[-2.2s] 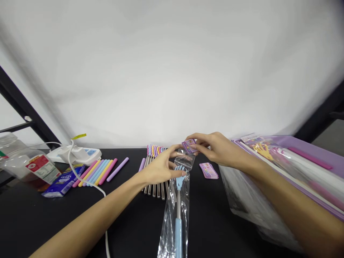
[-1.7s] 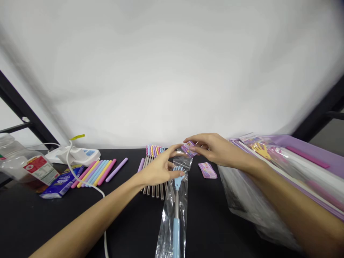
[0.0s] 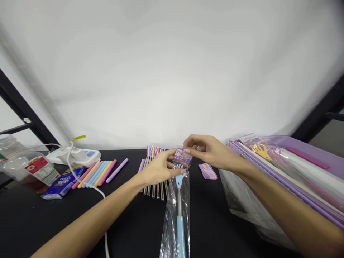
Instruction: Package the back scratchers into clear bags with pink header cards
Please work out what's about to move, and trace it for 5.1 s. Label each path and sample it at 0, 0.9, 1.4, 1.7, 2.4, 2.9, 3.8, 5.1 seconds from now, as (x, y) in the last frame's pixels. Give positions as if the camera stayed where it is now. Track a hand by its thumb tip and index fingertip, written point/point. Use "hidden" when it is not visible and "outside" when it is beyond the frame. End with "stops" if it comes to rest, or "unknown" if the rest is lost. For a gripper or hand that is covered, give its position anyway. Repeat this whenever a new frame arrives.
blue back scratcher in clear bag: (179, 209) (180, 208) (181, 208) (189, 201) (309, 155) (335, 189) hidden (252, 145)
pink header card: (183, 156) (182, 157) (182, 156) (178, 149) (246, 114) (255, 132) stops
left hand: (187, 172)/(189, 156) (188, 172)/(189, 157) (188, 170)/(187, 162) (186, 160)/(185, 152) (232, 155)/(230, 152) (250, 215)/(247, 187) (237, 194)/(241, 197) (181, 148)/(183, 153)
right hand: (186, 150)/(185, 150) (186, 153)/(184, 153) (185, 152)/(182, 147) (184, 150)/(190, 146) (281, 149)/(282, 146) (270, 158)/(269, 161) (231, 137)/(232, 136) (199, 148)/(198, 147)

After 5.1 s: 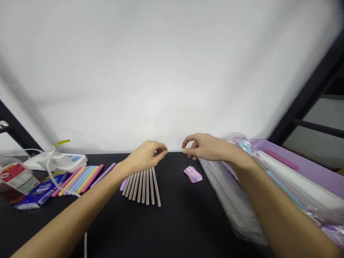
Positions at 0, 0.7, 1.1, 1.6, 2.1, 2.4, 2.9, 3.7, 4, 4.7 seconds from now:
metal back scratcher with blue claw: (156, 182) (153, 183) (153, 181) (150, 182) (149, 181) (150, 180) (149, 180) stops
light blue handle grip: (82, 179) hidden hidden (81, 183) (103, 181) (109, 180) stops
bunch of pastel handle grips: (78, 180) (78, 180) (92, 180) (87, 182) (105, 181) (110, 181) stops
blue tissue pack: (41, 191) (41, 191) (41, 191) (41, 191) (41, 191) (41, 191) (41, 191) (64, 186) (62, 188) (71, 179)
left hand: (167, 152)/(169, 157) (110, 165)/(118, 161) (103, 167)/(109, 159) (109, 166)/(107, 167) (108, 169)/(108, 168) (105, 173)/(113, 166) (110, 158)/(111, 157) (116, 164)/(109, 164) (109, 160)/(105, 161) (110, 156)/(108, 160)
right hand: (184, 152)/(183, 151) (156, 176)/(156, 169) (155, 171)/(154, 166) (153, 172)/(152, 165) (152, 172)/(151, 165) (152, 172)/(152, 164) (151, 170)/(151, 163) (151, 169)/(150, 163) stops

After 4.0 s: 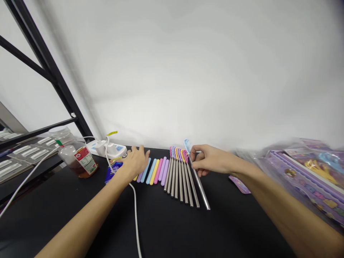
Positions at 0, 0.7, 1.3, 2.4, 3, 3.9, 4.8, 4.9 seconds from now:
metal back scratcher with blue claw: (197, 177) (196, 177) (198, 176) (193, 173) (217, 143) (231, 150) (220, 159) (218, 159)
light blue handle grip: (151, 171) (151, 171) (151, 171) (154, 166) (171, 174) (200, 152) (201, 159) (202, 159)
blue tissue pack: (113, 171) (121, 165) hidden (130, 165) stops
left hand: (148, 152)/(142, 153) (150, 149)/(146, 153) (150, 163)/(154, 161) (160, 156)/(160, 157) (187, 170)/(186, 174) (210, 156)/(203, 154) (214, 162)/(214, 163) (214, 163)/(214, 162)
right hand: (194, 168)/(193, 161) (194, 167)/(193, 161) (195, 167)/(194, 161) (188, 164)/(189, 153) (214, 140)/(217, 139) (265, 123)/(243, 140) (233, 162)/(224, 163) (227, 167)/(218, 162)

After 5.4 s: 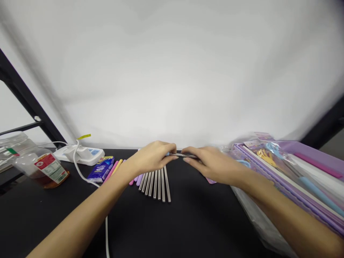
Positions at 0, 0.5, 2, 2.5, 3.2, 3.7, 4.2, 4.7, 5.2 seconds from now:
metal back scratcher with blue claw: (188, 156) (186, 150) (179, 141) (184, 146) (193, 153) (180, 147) (175, 157) (184, 159) (197, 152)
light blue handle grip: (147, 150) (125, 145) (91, 127) (115, 136) (163, 151) (150, 144) (143, 153) (148, 162) (137, 151)
left hand: (175, 156)/(172, 157) (168, 153)/(166, 150) (162, 142)/(160, 144) (155, 143)/(153, 145) (157, 152)/(156, 154) (144, 145)/(143, 148) (169, 155)/(167, 159) (166, 163)/(174, 161) (167, 152)/(164, 153)
right hand: (189, 157)/(187, 157) (194, 152)/(207, 161) (207, 151)/(224, 159) (205, 153)/(216, 159) (199, 155)/(205, 161) (208, 152)/(218, 157) (187, 174)/(195, 168) (189, 162)/(194, 163) (196, 151)/(207, 162)

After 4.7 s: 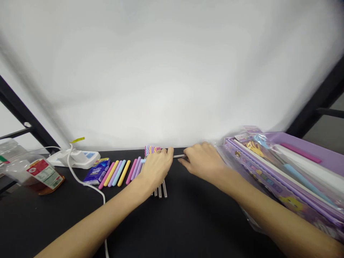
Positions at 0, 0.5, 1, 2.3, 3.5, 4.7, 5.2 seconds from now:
metal back scratcher with blue claw: (178, 156) (190, 148) (185, 143) (161, 142) (183, 144) (179, 148) (176, 146)
light blue handle grip: (144, 161) (132, 151) (110, 143) (58, 142) (125, 146) hidden (123, 143)
left hand: (161, 161)/(169, 159) (162, 150)/(159, 151) (156, 145)/(152, 145) (148, 142)/(146, 144) (157, 146)/(153, 149) (159, 149)/(162, 146) (157, 146)/(159, 146)
right hand: (183, 158)/(189, 159) (190, 147)/(200, 157) (189, 150)/(212, 153) (201, 145)/(219, 151) (202, 145)/(206, 148) (186, 149)/(189, 152) (185, 148)/(189, 154)

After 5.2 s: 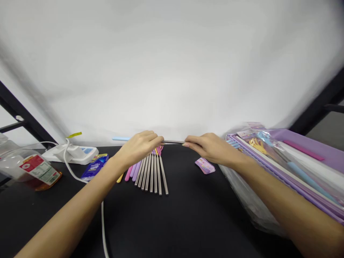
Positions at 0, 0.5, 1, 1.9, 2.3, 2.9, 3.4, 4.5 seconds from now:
metal back scratcher with blue claw: (177, 143) (175, 145) (170, 142) (166, 144) (182, 144) (191, 143) (186, 146) (186, 153)
light blue handle grip: (121, 139) (110, 140) (91, 134) (86, 140) (118, 144) (156, 143) (173, 146) hidden
left hand: (158, 143)/(159, 143) (163, 143)/(164, 145) (167, 141)/(164, 143) (171, 145)/(168, 143) (161, 146)/(159, 146) (158, 145)/(152, 142) (175, 150)/(170, 145) (180, 157)/(182, 152)
right hand: (187, 144)/(191, 151) (187, 146)/(195, 153) (183, 145)/(198, 152) (188, 146)/(200, 152) (199, 145)/(207, 151) (206, 143)/(213, 151) (191, 147)/(197, 153) (213, 159)/(204, 150)

